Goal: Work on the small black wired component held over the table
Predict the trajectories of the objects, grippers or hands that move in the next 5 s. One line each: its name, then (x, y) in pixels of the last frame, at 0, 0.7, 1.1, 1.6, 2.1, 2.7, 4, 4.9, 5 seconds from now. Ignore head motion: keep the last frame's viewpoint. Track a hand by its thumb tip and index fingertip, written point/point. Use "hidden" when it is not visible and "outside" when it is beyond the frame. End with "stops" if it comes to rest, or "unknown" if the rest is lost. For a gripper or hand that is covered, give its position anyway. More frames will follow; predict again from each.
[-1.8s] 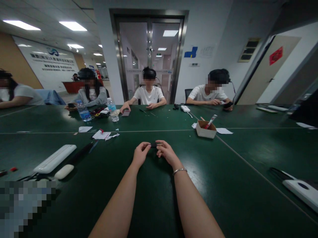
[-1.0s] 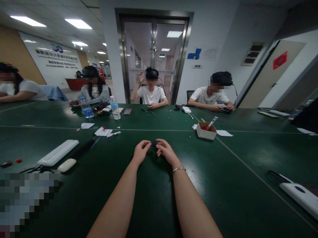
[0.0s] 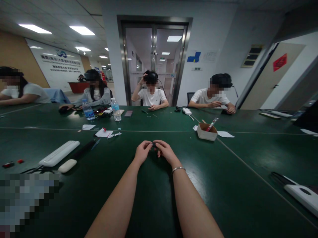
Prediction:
left hand: (152, 145)/(153, 144) (152, 143)/(152, 143) (152, 144)/(152, 143) (153, 145)/(153, 144) (151, 142)/(151, 150) (151, 143)/(151, 141) stops

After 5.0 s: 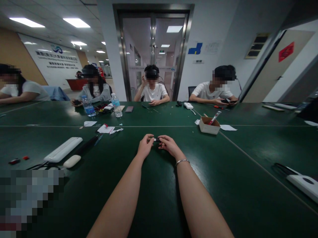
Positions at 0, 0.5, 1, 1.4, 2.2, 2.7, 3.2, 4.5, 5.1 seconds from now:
left hand: (153, 139)/(154, 137) (154, 139)/(154, 137) (154, 138)/(154, 138) (154, 140)/(154, 139) (155, 140)/(155, 139) (155, 140)/(154, 139) (154, 138)/(152, 142) stops

